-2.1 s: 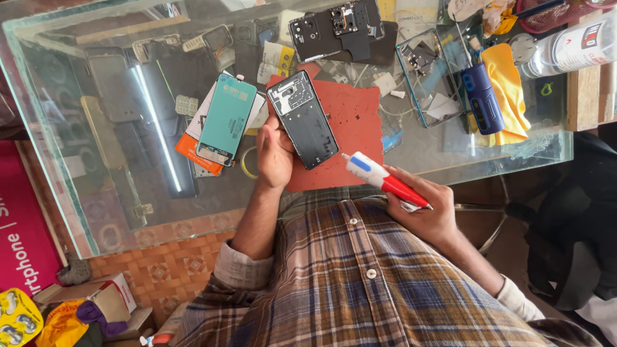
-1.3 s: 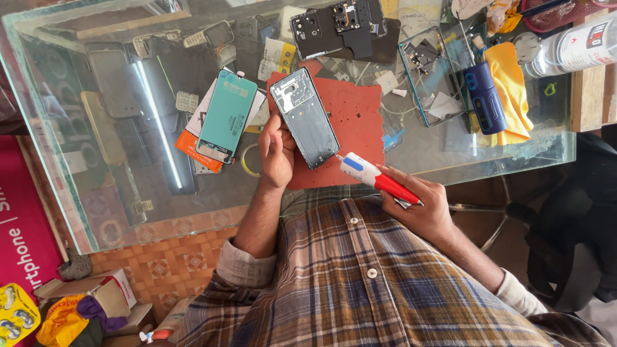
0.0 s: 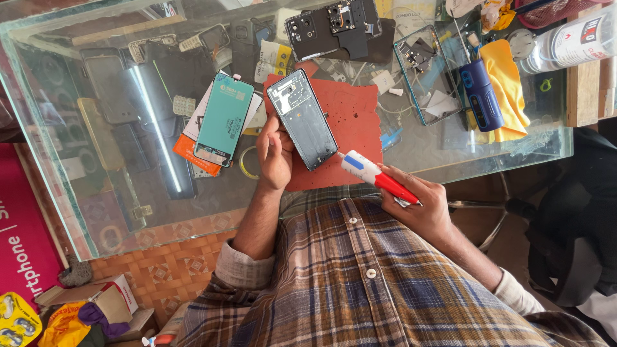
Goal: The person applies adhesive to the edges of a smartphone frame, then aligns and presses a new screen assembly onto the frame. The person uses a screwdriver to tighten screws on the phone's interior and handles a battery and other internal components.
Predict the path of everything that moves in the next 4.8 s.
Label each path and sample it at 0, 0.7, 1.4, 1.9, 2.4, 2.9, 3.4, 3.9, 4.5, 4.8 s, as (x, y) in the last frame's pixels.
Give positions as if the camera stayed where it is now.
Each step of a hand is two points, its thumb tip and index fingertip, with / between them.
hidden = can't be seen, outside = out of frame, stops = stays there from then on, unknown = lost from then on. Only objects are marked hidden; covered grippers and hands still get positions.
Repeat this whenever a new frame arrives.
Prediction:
black smartphone frame: (303, 120) (304, 122) (308, 132) (332, 152) (331, 138) (332, 134) (334, 131) (334, 133) stops
red and white glue tube: (379, 177) (380, 179) (405, 173) (431, 156) (427, 162) (398, 180) (376, 180) (392, 170) (403, 160) (388, 171)
left hand: (269, 134)/(287, 101) (270, 136)/(288, 103) (276, 139)/(282, 105) (252, 129)/(325, 130) (251, 134)/(319, 126) (244, 139)/(316, 121) (250, 141)/(318, 119) (249, 142)/(319, 121) (251, 144)/(318, 123) (255, 146)/(321, 125)
right hand: (384, 193)/(384, 163) (385, 193)/(387, 165) (407, 186)/(414, 161) (429, 168)/(443, 145) (425, 173)/(440, 149) (403, 193)/(406, 164) (382, 194)/(382, 166) (396, 183)/(400, 157) (405, 175)/(410, 148) (392, 183)/(396, 156)

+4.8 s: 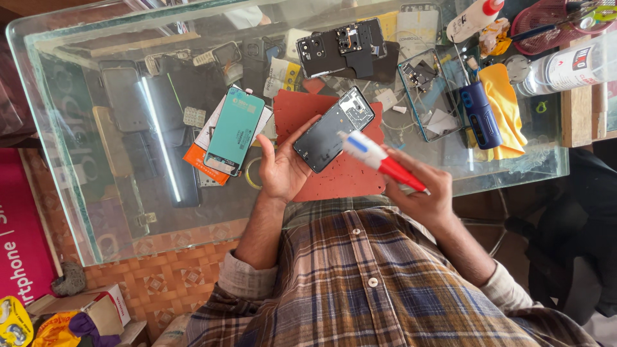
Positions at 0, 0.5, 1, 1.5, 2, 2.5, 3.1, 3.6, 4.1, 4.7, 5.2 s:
red and white glue tube: (383, 162) (358, 165) (365, 157) (375, 149) (386, 137) (410, 133) (385, 174) (368, 185) (375, 178) (388, 167) (396, 156)
right hand: (387, 174)/(391, 147) (363, 178)/(365, 152) (371, 171)/(374, 146) (379, 162)/(384, 137) (389, 151)/(398, 126) (409, 147)/(421, 123) (389, 186)/(393, 161) (374, 197)/(373, 174) (380, 190)/(382, 166) (391, 178)/(399, 154) (399, 169)/(406, 146)

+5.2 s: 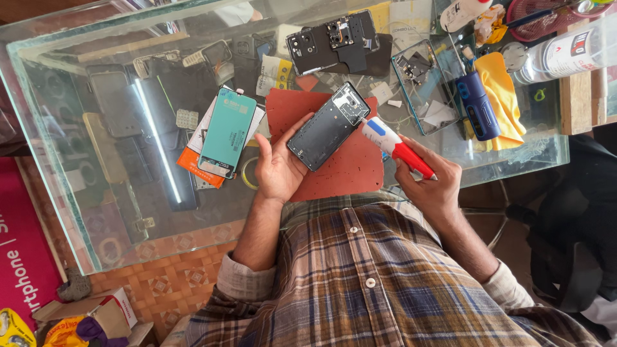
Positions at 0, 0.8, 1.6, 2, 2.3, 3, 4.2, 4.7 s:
black smartphone frame: (328, 126) (330, 145) (328, 163) stops
red and white glue tube: (396, 147) (397, 152) (311, 179) (332, 196) (331, 197) (330, 192) (360, 192) (401, 178)
small white glue cap: (394, 103) (394, 103) (384, 151) (378, 180) (372, 183) (365, 184) (384, 187) (407, 135)
left hand: (251, 134)/(312, 116) (321, 142)/(306, 135) (335, 177)/(318, 168) (349, 194)/(333, 182) (349, 197)/(331, 183) (344, 192)/(326, 179) (357, 200)/(349, 184) (400, 229)/(392, 158)
right hand: (400, 160)/(406, 136) (399, 165)/(407, 139) (394, 116)/(385, 103) (383, 180)/(381, 170) (377, 182)/(372, 172) (371, 182)/(368, 172) (382, 182)/(392, 193) (384, 185)/(393, 147)

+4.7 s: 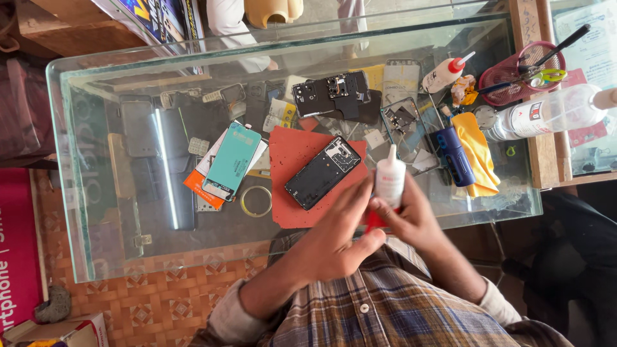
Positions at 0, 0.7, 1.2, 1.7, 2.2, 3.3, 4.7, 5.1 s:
black smartphone frame: (323, 173) (323, 173) (323, 173) (323, 173) (323, 173) (323, 173) (305, 181) (311, 181)
red and white glue tube: (387, 190) (477, 135) (482, 151) stops
replacement screen with teal back: (232, 161) (232, 161) (232, 161) (231, 164) (238, 172) (342, 176) (384, 167) (407, 157)
small white glue cap: (392, 151) (460, 108) (458, 116) stops
left hand: (384, 236)/(378, 171) (224, 341)/(194, 285) outside/(147, 306) (238, 200)/(202, 187) (228, 203)/(199, 187) (349, 206)/(347, 186) (282, 197)/(280, 172) (319, 207)/(292, 168)
right hand: (374, 202)/(383, 168) (468, 142)/(504, 116) (304, 163)/(303, 127) (248, 155)/(255, 129) (245, 157)/(250, 143) (377, 181)/(344, 173) (394, 165)/(379, 165) (443, 153)/(396, 145)

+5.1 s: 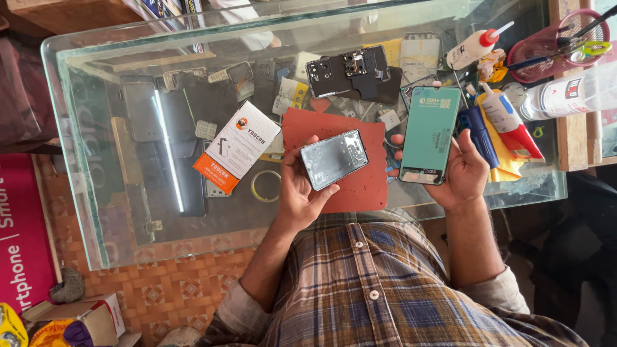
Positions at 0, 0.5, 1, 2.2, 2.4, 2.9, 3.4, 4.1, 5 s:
black smartphone frame: (334, 159) (336, 159) (336, 184) (332, 185) (331, 186) (330, 183) (328, 188) (329, 197) (335, 210)
replacement screen with teal back: (429, 135) (448, 134) (402, 157) (379, 175) (376, 176) (372, 177) (362, 188) (359, 194) (360, 205)
left hand: (335, 187)/(307, 147) (343, 184)/(306, 137) (320, 209)/(321, 147) (332, 212)/(318, 145) (332, 213)/(317, 144) (339, 213)/(323, 145) (346, 220)/(335, 156) (353, 230)/(342, 160) (359, 243)/(349, 171)
right hand: (468, 130)/(417, 122) (450, 163)/(434, 123) (386, 207)/(409, 140) (366, 217)/(397, 150) (364, 216)/(394, 151) (361, 218)/(388, 154) (360, 229)/(369, 164) (361, 241)/(361, 170) (363, 250)/(360, 194)

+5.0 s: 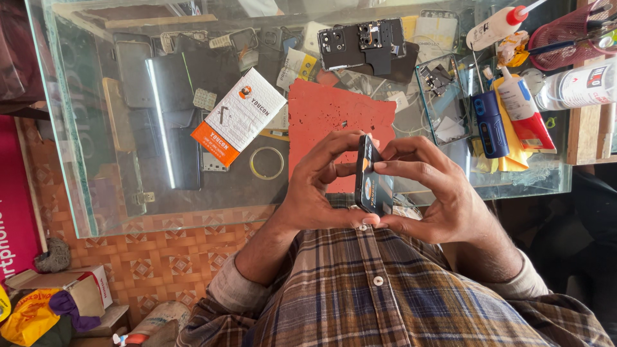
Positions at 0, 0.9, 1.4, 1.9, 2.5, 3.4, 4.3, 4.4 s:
black smartphone frame: (361, 175) (359, 193) (360, 190) (363, 176) (349, 174) (355, 179) (354, 174) (348, 171)
replacement screen with teal back: (376, 179) (378, 196) (380, 193) (368, 173) (353, 169) (356, 177) (355, 172) (351, 167)
left hand: (374, 221)/(366, 142) (373, 241)/(367, 154) (377, 235)/(368, 151) (339, 169)/(354, 120) (319, 163)/(344, 118) (308, 162)/(351, 121) (313, 160)/(348, 118) (316, 159)/(341, 114)
right hand: (377, 229)/(377, 167) (381, 244)/(378, 185) (384, 244)/(379, 181) (469, 201)/(396, 144) (400, 219)/(402, 205) (409, 223)/(409, 205) (410, 206)/(408, 200) (394, 228)/(403, 202)

